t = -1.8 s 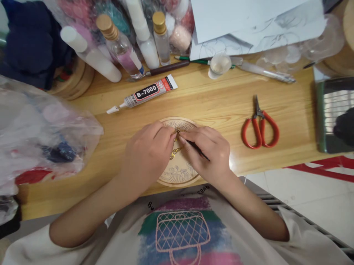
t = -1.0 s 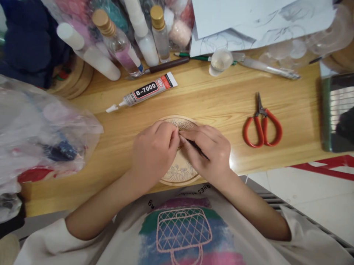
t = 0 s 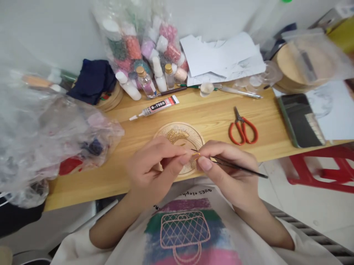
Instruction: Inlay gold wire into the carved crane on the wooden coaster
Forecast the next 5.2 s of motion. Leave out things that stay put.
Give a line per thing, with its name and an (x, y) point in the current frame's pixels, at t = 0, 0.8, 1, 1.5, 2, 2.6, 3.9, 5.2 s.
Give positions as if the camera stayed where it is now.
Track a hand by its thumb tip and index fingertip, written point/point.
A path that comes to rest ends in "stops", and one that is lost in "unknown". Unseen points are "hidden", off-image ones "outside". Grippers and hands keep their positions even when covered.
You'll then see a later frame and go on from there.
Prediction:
black tweezers: (231, 164) (258, 228) (257, 225) (232, 177) (206, 142) (214, 119) (210, 121) (204, 127)
thin piece of gold wire: (195, 155) (204, 204) (204, 206) (198, 175) (185, 149) (173, 134) (175, 133) (176, 132)
left hand: (189, 152)/(191, 158) (199, 205)/(202, 215) (199, 204)/(200, 212) (190, 177)/(196, 181) (178, 157)/(183, 154) (170, 140)/(172, 138) (170, 139)/(173, 136) (171, 139)/(175, 134)
right hand: (197, 160)/(197, 163) (202, 205)/(208, 212) (205, 203)/(208, 210) (200, 172)/(205, 182) (184, 146)/(190, 154) (197, 115)/(195, 123) (197, 117)/(195, 123) (189, 129)/(190, 124)

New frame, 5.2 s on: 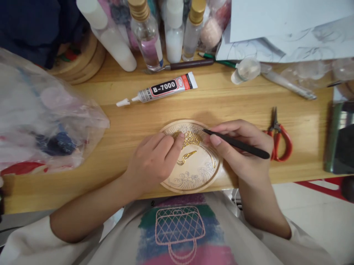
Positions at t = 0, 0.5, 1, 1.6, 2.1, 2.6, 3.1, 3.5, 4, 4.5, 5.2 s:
black tweezers: (236, 143) (227, 145) (218, 146) (216, 146) stops
right hand: (209, 137)/(212, 131) (204, 142)/(207, 140) (200, 147)/(200, 142) (199, 146)/(198, 141) (199, 146)/(197, 141) stops

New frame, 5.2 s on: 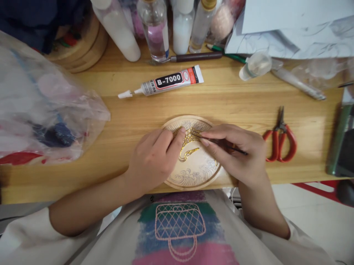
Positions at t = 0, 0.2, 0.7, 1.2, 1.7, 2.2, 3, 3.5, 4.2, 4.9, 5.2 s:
black tweezers: (220, 143) (220, 143) (220, 142) (220, 142) (225, 143) (244, 127) (247, 133) stops
right hand: (202, 143)/(199, 138) (202, 144)/(199, 138) (202, 143)/(199, 138) (202, 143)/(199, 138) (205, 140)/(204, 135) (256, 131)/(240, 122) (269, 147)/(290, 143) unknown

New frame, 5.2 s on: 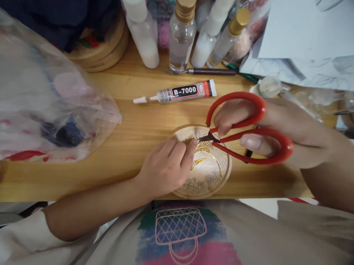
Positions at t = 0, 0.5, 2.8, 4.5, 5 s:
right hand: (229, 145)/(219, 138) (222, 145)/(231, 149) unknown

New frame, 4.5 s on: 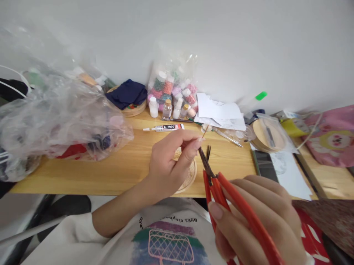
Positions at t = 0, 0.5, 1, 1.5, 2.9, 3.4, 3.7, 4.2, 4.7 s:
red-handled scissors: hidden hidden hidden (257, 184) (224, 155) (229, 161) (231, 164) (234, 168) (221, 158)
thin piece of gold wire: (204, 134) (210, 127) (209, 150) (217, 150) (202, 134) (188, 129) (186, 129) hidden hidden
left hand: (200, 142)/(206, 147) (194, 141)/(204, 140) (202, 155)/(213, 155) (205, 163)/(215, 160) (197, 141)/(199, 137) (187, 131)/(188, 134) (184, 131)/(184, 136) (188, 138)/(182, 143) (197, 159)/(194, 165)

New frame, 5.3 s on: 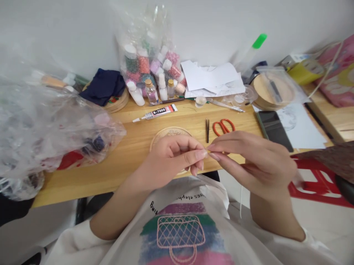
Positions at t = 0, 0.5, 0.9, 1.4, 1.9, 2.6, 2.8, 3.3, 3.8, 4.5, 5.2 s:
thin piece of gold wire: (207, 151) (214, 152) (219, 155) (218, 156) (220, 155) (215, 151) (208, 148) (171, 135) (173, 149) (178, 154) (181, 148)
left hand: (206, 152)/(203, 165) (212, 151)/(211, 162) (217, 159)/(219, 168) (217, 160)/(223, 173) (220, 158)/(226, 170) (216, 153)/(219, 164) (207, 147)/(207, 161) (172, 135)/(171, 142) (171, 148)/(172, 157) (175, 153)/(174, 162) (162, 126)/(164, 130)
right hand: (213, 152)/(204, 157) (219, 153)/(213, 155) (223, 155)/(218, 155) (223, 154)/(218, 157) (224, 154)/(218, 157) (221, 153)/(213, 156) (212, 152)/(204, 151) (199, 138)/(195, 138) (173, 150)/(173, 152) (180, 154)/(179, 155) (185, 149)/(183, 153)

